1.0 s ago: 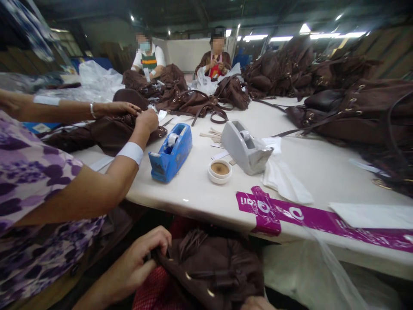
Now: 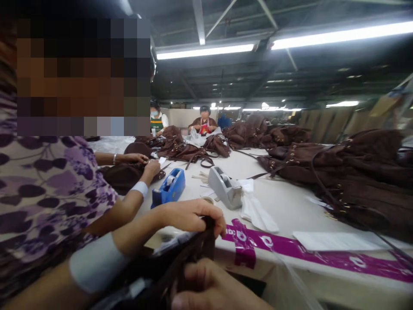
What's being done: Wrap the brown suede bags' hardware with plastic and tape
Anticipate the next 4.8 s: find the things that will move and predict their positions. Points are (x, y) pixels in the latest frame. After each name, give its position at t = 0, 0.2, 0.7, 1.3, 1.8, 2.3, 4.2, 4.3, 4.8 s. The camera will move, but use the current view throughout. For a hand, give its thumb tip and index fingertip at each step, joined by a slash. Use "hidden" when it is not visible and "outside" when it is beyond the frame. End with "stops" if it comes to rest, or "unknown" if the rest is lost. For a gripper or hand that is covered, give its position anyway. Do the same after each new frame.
brown suede drawstring bag: (169, 274) (163, 279) (158, 277) outside (168, 296) (160, 304) (177, 293) stops
left hand: (200, 231)/(214, 238) (189, 222)/(194, 227) (149, 294)/(156, 292) (110, 267)/(111, 275) outside outside (203, 277)/(208, 291) (206, 280)/(211, 295) (208, 286)/(209, 292)
right hand: (172, 308)/outside (184, 275)/(177, 283) (153, 286)/(158, 299) (171, 281)/(175, 300) (184, 282)/(185, 299) (183, 295)/outside outside outside outside

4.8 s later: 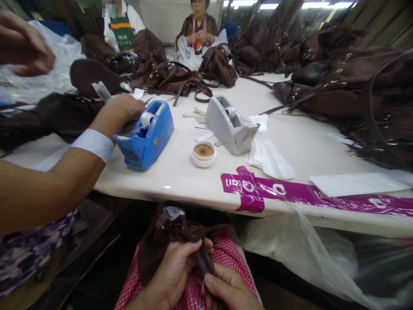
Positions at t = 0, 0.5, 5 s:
right hand: (203, 277)/(204, 293) (201, 288)/(205, 305) (312, 242)/(307, 230)

